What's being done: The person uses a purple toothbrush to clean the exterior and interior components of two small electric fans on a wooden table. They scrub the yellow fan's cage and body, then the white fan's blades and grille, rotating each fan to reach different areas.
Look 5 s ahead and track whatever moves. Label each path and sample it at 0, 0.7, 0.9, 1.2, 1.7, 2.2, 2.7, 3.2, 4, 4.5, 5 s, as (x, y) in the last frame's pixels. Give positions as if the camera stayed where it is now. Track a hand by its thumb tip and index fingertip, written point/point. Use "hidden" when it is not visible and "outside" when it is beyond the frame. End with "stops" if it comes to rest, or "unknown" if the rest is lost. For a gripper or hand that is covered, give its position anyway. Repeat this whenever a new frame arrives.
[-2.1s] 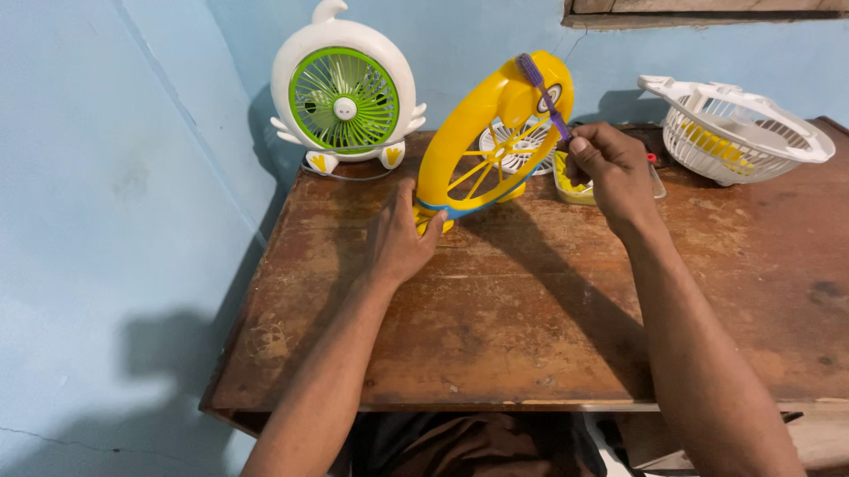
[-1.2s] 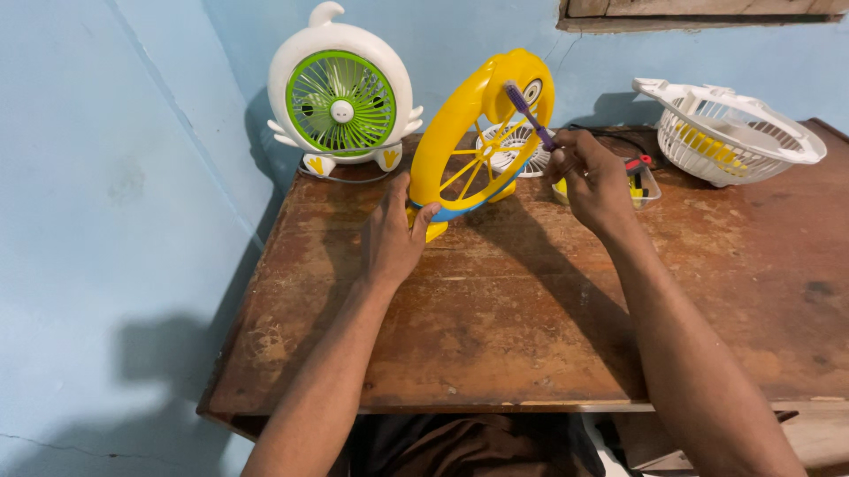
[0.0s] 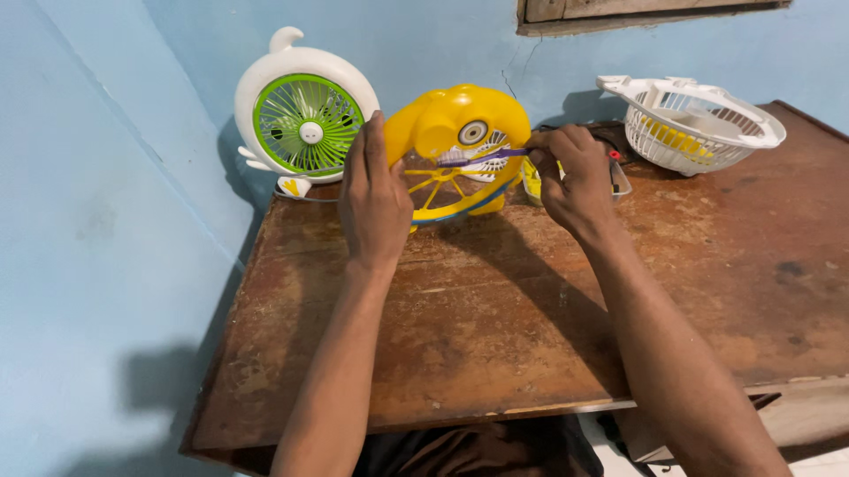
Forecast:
purple toothbrush: (496, 155) (476, 160) (493, 142) (474, 134) (476, 139) (465, 152) (482, 134) (489, 123) (508, 121) (523, 124) (530, 124)
left hand: (398, 164)/(374, 115) (387, 168)/(377, 124) (383, 169)/(396, 126) (385, 172)/(403, 129) (385, 173)/(400, 127) (383, 173)/(399, 125) (387, 175)/(407, 128) stops
right hand: (536, 151)/(534, 143) (518, 158)/(523, 149) (525, 144)/(529, 140) (513, 151)/(517, 150) (517, 158)/(521, 158) (486, 184)/(492, 189) (518, 152)/(519, 143) (526, 137)/(524, 132) (542, 127)/(548, 130) (557, 125)/(564, 134) (552, 122)/(569, 133)

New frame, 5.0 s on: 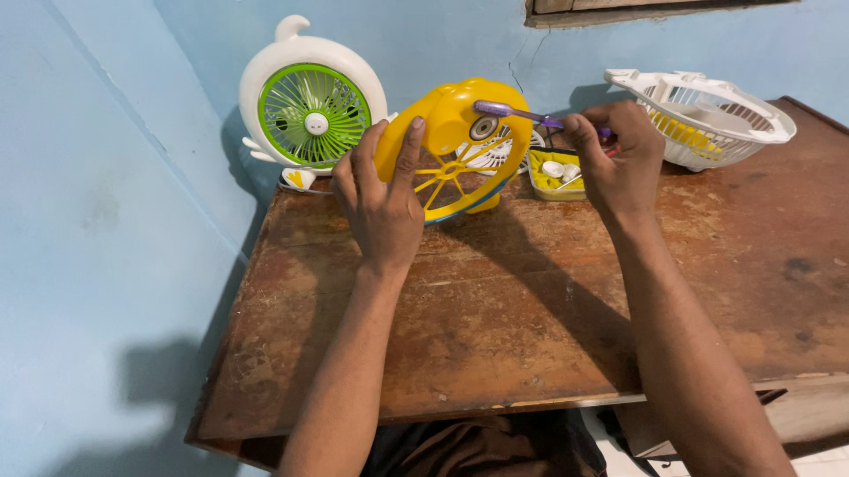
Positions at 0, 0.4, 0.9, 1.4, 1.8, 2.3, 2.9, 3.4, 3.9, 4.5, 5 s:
yellow and blue cartoon fan housing: (450, 152) (450, 152) (448, 153) (450, 152) (460, 173) stops
purple toothbrush: (544, 119) (531, 137) (539, 129) (539, 136) (538, 152) (538, 128) (546, 120) (548, 140) (555, 126) (557, 123) (552, 148)
left hand: (396, 171)/(421, 125) (394, 169)/(420, 123) (392, 171)/(418, 124) (454, 144)/(452, 71) (437, 159)/(445, 93) (455, 170)/(443, 111) (469, 167)/(437, 111) (467, 165)/(438, 110) (463, 168)/(437, 111) (434, 166)/(438, 109) (435, 168)/(438, 112)
right hand: (567, 118)/(584, 129) (550, 135)/(567, 135) (560, 129)/(576, 130) (558, 135)/(577, 135) (559, 150)/(572, 148) (567, 127)/(577, 135) (583, 119)/(589, 132) (578, 129)/(590, 145) (590, 122)/(601, 135) (588, 120)/(591, 135) (579, 136)/(581, 148)

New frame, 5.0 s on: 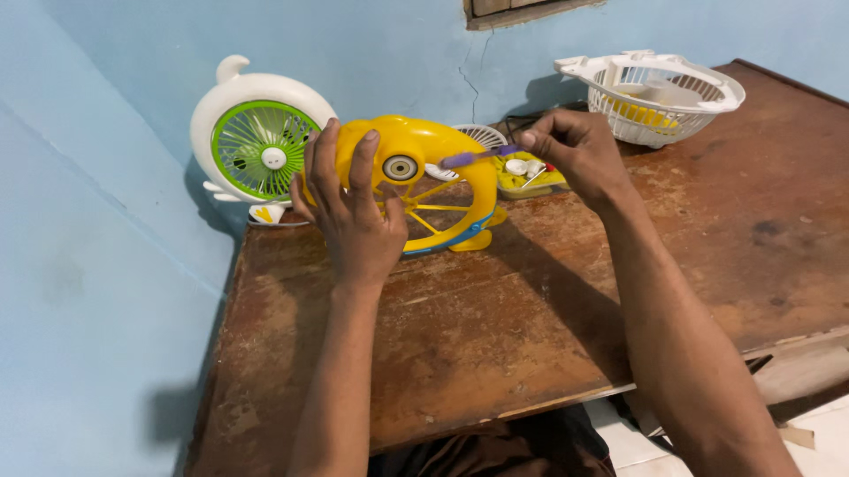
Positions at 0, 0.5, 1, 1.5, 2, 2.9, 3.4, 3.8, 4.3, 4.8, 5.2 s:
purple toothbrush: (497, 151) (503, 139) (503, 160) (509, 144) (513, 161) (520, 153) (515, 170) (514, 183) (516, 186) stops
right hand: (520, 137)/(526, 147) (526, 128)/(530, 140) (522, 144)/(529, 156) (530, 134)/(532, 143) (529, 147)/(534, 155) (539, 140)/(545, 151) (532, 153)/(541, 156) (529, 162)/(536, 165) (531, 170)/(541, 170) (536, 166)/(544, 170) (534, 170)/(540, 177)

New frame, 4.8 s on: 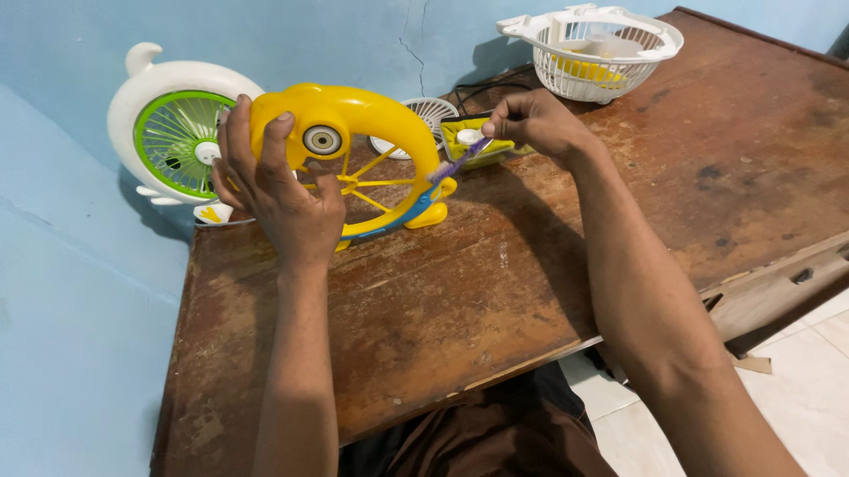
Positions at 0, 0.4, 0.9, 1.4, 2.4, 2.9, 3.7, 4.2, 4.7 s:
yellow and blue cartoon fan housing: (344, 168) (344, 170) (336, 174) (328, 173) (326, 173) (327, 172) (328, 166) (326, 158) (325, 159)
purple toothbrush: (472, 151) (471, 158) (476, 132) (461, 161) (470, 153) (468, 151) (459, 156) (452, 157) (447, 158)
left hand: (312, 167)/(283, 125) (310, 161)/(280, 127) (305, 161)/(264, 129) (299, 159)/(263, 128) (299, 161)/(264, 130) (296, 163)/(264, 129) (296, 168)/(268, 120) (290, 166)/(268, 107) (290, 163)/(268, 108)
right hand: (486, 132)/(495, 135) (485, 137)/(492, 143) (484, 117)/(491, 126) (470, 143)/(483, 145) (477, 134)/(500, 133) (477, 128)/(497, 125) (463, 139)/(483, 125) (455, 142)/(477, 125) (454, 141)/(474, 125)

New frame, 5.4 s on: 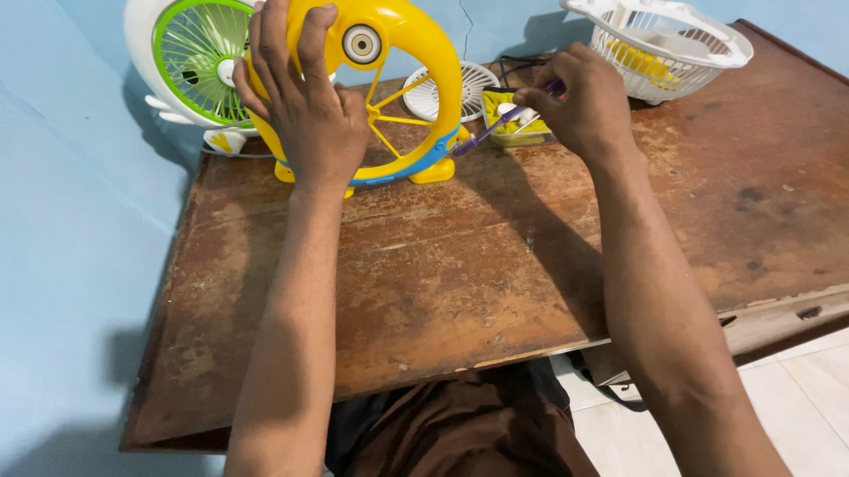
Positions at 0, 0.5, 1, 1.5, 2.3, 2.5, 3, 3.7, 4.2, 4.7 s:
yellow and blue cartoon fan housing: (363, 97) (363, 97) (365, 95) (359, 95) (344, 85) (346, 72) outside outside outside (338, 62)
purple toothbrush: (505, 119) (507, 114) (484, 121) (471, 131) (507, 71) (528, 74) (496, 71) (523, 64) (553, 20) (508, 17)
left hand: (327, 96)/(320, 24) (327, 99)/(323, 23) (328, 98)/(322, 20) (321, 80)/(320, 15) (324, 45)/outside (323, 23)/outside outside outside outside (501, 38)/(499, 16)
right hand: (516, 100)/(543, 87) (516, 96)/(543, 88) (491, 105)/(515, 96) (481, 116)/(507, 106) (545, 68)/(547, 77) (554, 61)/(553, 56) (497, 69)/(490, 55) (548, 68)/(537, 52) (573, 31)/(585, 18) (540, 49)/(528, 71)

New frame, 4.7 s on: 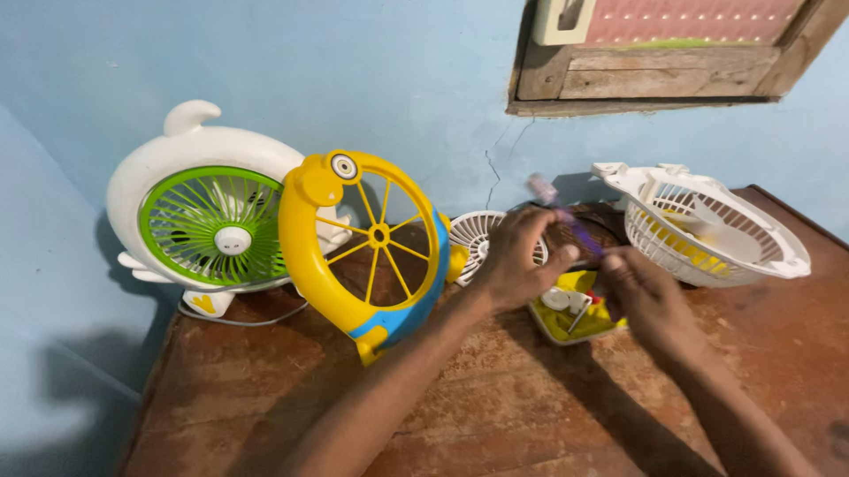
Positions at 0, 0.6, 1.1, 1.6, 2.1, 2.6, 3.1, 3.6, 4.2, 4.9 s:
yellow and blue cartoon fan housing: (373, 246) (373, 246) (373, 246) (373, 246) (373, 246) (373, 246) (380, 260) (469, 193) (436, 197) (476, 201)
purple toothbrush: (573, 225) (628, 320) (602, 308) (580, 297) (572, 298) (361, 208) (108, 178) (229, 164) (374, 204) (602, 277)
left hand: (568, 251)/(561, 222) (627, 312)/(618, 302) (607, 308)/(598, 298) (591, 302)/(579, 291) (583, 301)/(572, 292) (376, 204)/(399, 217) (165, 195)/(223, 208) (265, 173)/(290, 207) (393, 209)/(380, 214) (610, 286)/(631, 283)
right hand: (613, 264)/(595, 278) (489, 428)/(477, 396) (452, 454)/(449, 426) (426, 452)/(430, 427) (428, 456)/(437, 434) (590, 216)/(590, 236) (395, 274)/(412, 243) (455, 214)/(488, 208) (438, 232)/(456, 200) (566, 369)/(555, 335)

